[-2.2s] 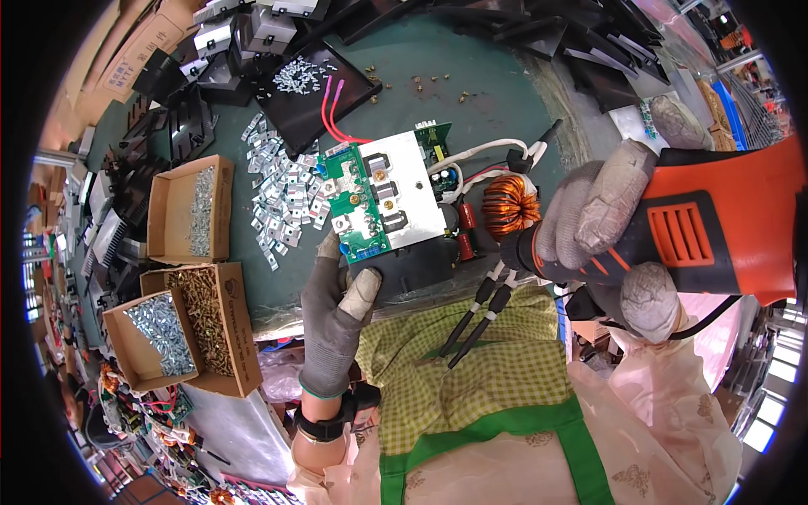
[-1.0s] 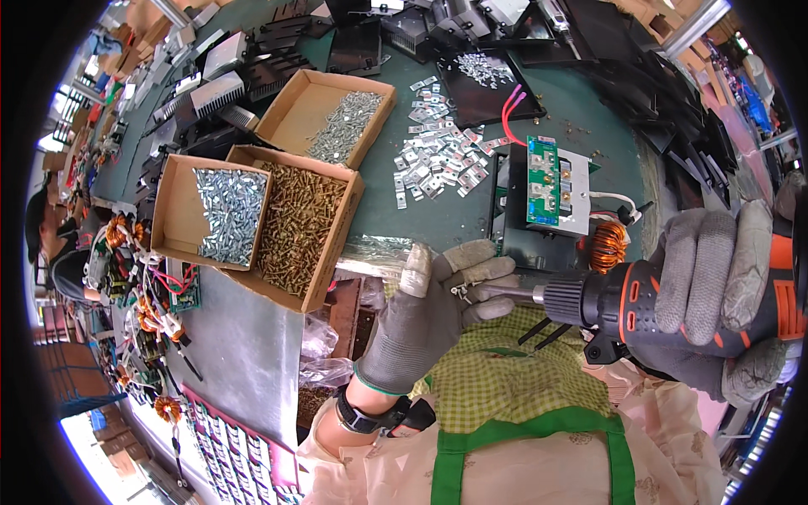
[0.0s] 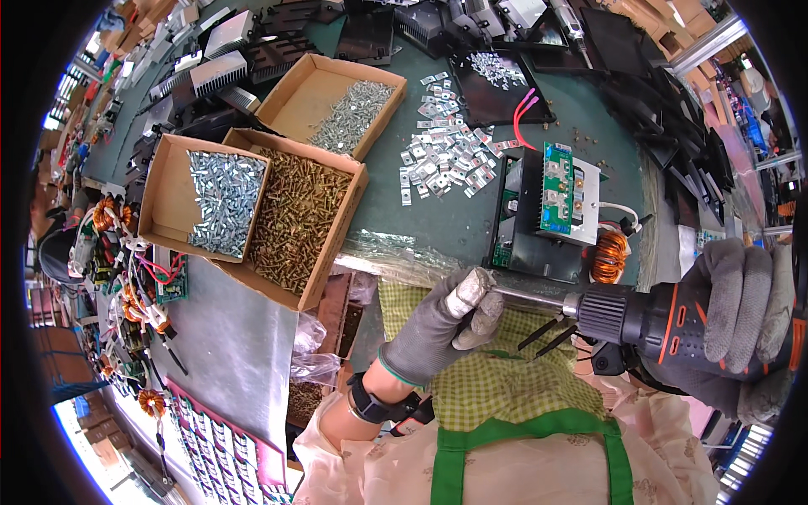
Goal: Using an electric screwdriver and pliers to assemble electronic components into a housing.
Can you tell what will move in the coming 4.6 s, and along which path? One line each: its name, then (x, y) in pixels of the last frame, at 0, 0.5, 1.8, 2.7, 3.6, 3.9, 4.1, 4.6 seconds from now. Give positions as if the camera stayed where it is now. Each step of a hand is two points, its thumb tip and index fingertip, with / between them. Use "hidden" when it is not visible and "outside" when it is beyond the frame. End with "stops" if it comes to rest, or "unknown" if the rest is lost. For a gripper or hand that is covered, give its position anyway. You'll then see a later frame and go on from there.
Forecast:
orange and black electric screwdriver: (701, 328) (682, 331) (624, 332) (745, 300) (726, 286) (724, 290) (719, 294) (773, 220)
left hand: (470, 270)/(488, 311) (480, 279)/(497, 303) (414, 271)/(434, 247) (486, 266)/(496, 256) (503, 247)/(521, 255) (493, 249)/(511, 258) (496, 253)/(503, 270) (476, 198)/(473, 204)
right hand: (757, 365)/(752, 351) (729, 389)/(731, 351) (568, 386)/(591, 290) unknown

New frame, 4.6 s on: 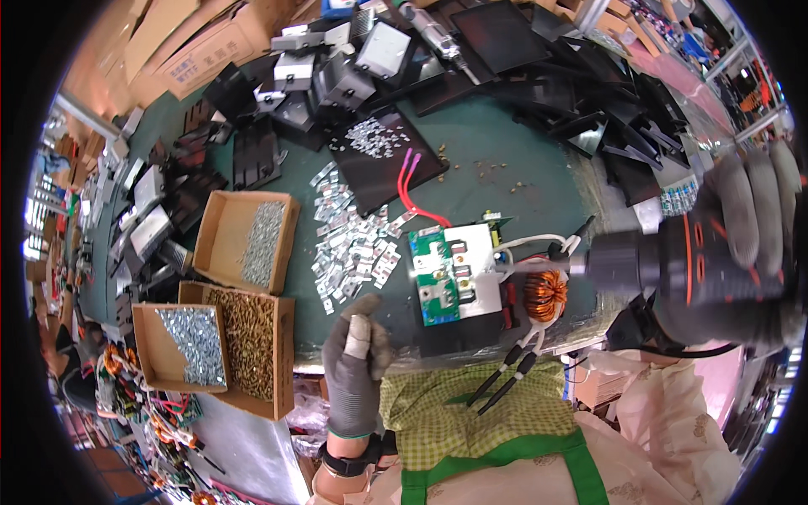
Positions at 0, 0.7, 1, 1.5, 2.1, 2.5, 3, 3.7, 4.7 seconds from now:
orange and black electric screwdriver: (713, 261) (626, 103) (628, 128) (621, 142) (630, 177) (621, 182) (644, 152) (608, 190) hidden
left hand: (362, 313)/(378, 300) (386, 251)/(400, 263) (385, 257)/(392, 269) (383, 272)/(395, 279) (386, 269)/(393, 277) (392, 268)/(399, 271) (354, 283)/(385, 270) (380, 307)/(404, 314) (382, 312)/(409, 323)
right hand: (782, 315)/(773, 172) (634, 120)/(604, 105) (633, 149)/(601, 123) (619, 162)/(590, 127) (635, 188)/(605, 142) (628, 204)/(595, 152) (705, 128)/(668, 107) (607, 211)/(623, 189) unknown

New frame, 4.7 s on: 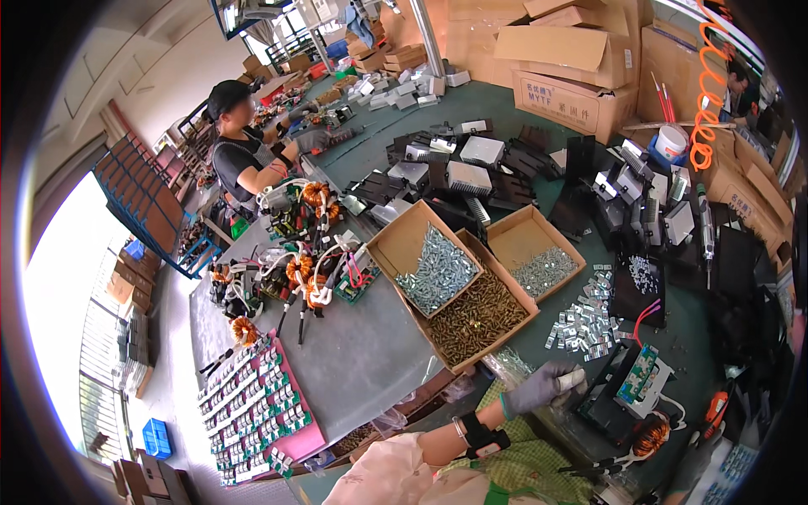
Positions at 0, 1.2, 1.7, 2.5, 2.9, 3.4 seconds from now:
orange and black electric screwdriver: hidden (712, 432) (699, 449) stops
circuit assembly with heatsink and black housing: (633, 391) (633, 391) (633, 389) (657, 368) (620, 390) (586, 423)
left hand: (584, 371)/(580, 392) (580, 382)/(573, 398) (583, 389)/(569, 408) (663, 336)/(651, 366) (571, 414)/(560, 411) (541, 429)/(554, 417)

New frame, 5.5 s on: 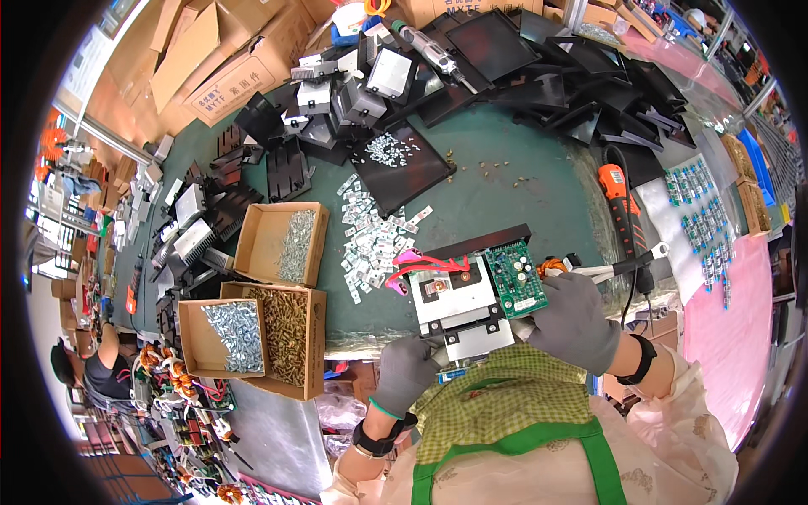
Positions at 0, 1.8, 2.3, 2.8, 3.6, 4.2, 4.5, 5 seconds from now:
circuit assembly with heatsink and black housing: (473, 299) (748, 350) hidden hidden hidden hidden hidden (752, 350)
circuit board with capacitors and copper coil: hidden hidden (178, 458) (185, 436) (189, 422) (143, 452) (95, 447) (266, 366)
left hand: (453, 358)/(439, 352) (469, 300)/(483, 321) (325, 386)/(356, 369) (180, 441)/(194, 444) (189, 436)/(198, 438) (140, 487)/(140, 468) unknown
right hand: (515, 316)/(532, 309) (736, 354)/(732, 354) unknown

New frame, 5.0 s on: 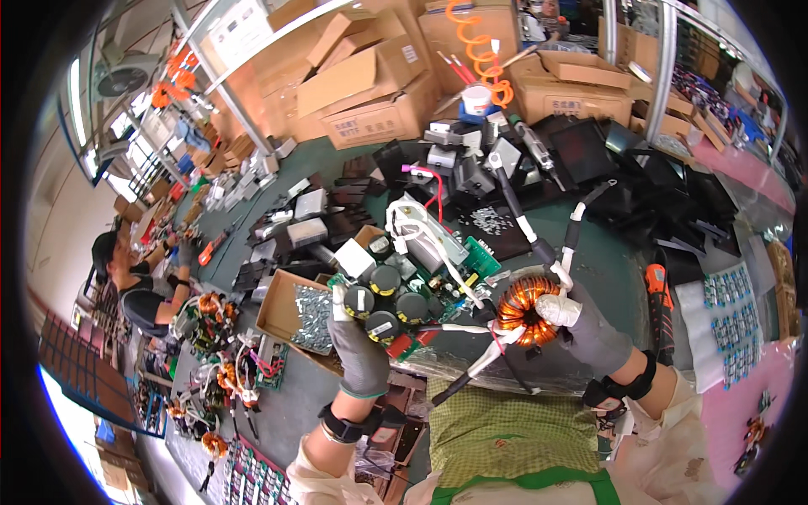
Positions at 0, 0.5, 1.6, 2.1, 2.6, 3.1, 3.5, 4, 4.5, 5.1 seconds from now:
circuit board with capacitors and copper coil: (414, 288) (524, 315) (584, 322) (549, 305) (553, 318) (541, 307) (535, 315) (541, 307) (546, 308) (536, 300)
left hand: (338, 295)/(367, 283) (466, 339)/(479, 354) (596, 280)/(574, 289) (482, 371)/(478, 329) (490, 369)/(475, 331) (449, 336)/(449, 295) (447, 364)/(417, 331) (419, 320)/(440, 301) (443, 325)/(463, 294) (430, 223)/(459, 247)
right hand: (538, 300)/(517, 280) (605, 318)/(605, 292) (635, 411)/(653, 358) (500, 353)/(524, 322) (520, 407)/(524, 359) (603, 408)/(619, 359) (583, 326)/(583, 300) (555, 326)/(558, 310) (557, 311)/(557, 302) (545, 350)/(550, 303)

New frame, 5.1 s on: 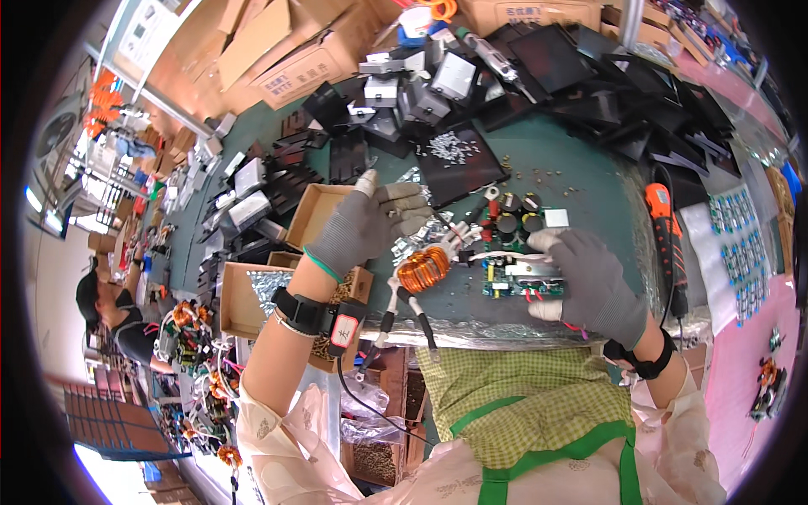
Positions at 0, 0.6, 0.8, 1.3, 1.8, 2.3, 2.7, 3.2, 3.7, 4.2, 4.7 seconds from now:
left hand: (372, 168)/(416, 188) (368, 211)/(360, 202) (479, 257)/(477, 219) (548, 243)/(532, 241) (526, 241)/(519, 245) (525, 259)/(538, 240) (471, 268)/(480, 257) (477, 264)/(482, 250) (477, 295)/(475, 258) (502, 288)/(490, 264) (497, 299)/(473, 259)
right hand: (541, 304)/(539, 244) (544, 285)/(532, 248) (571, 265)/(576, 234) (539, 275)/(564, 225) (550, 271)/(556, 240) (571, 274)/(575, 265) (570, 273)/(573, 267) (564, 281)/(568, 255) (529, 277)/(517, 251) (545, 270)/(540, 240) (565, 291)/(565, 246)

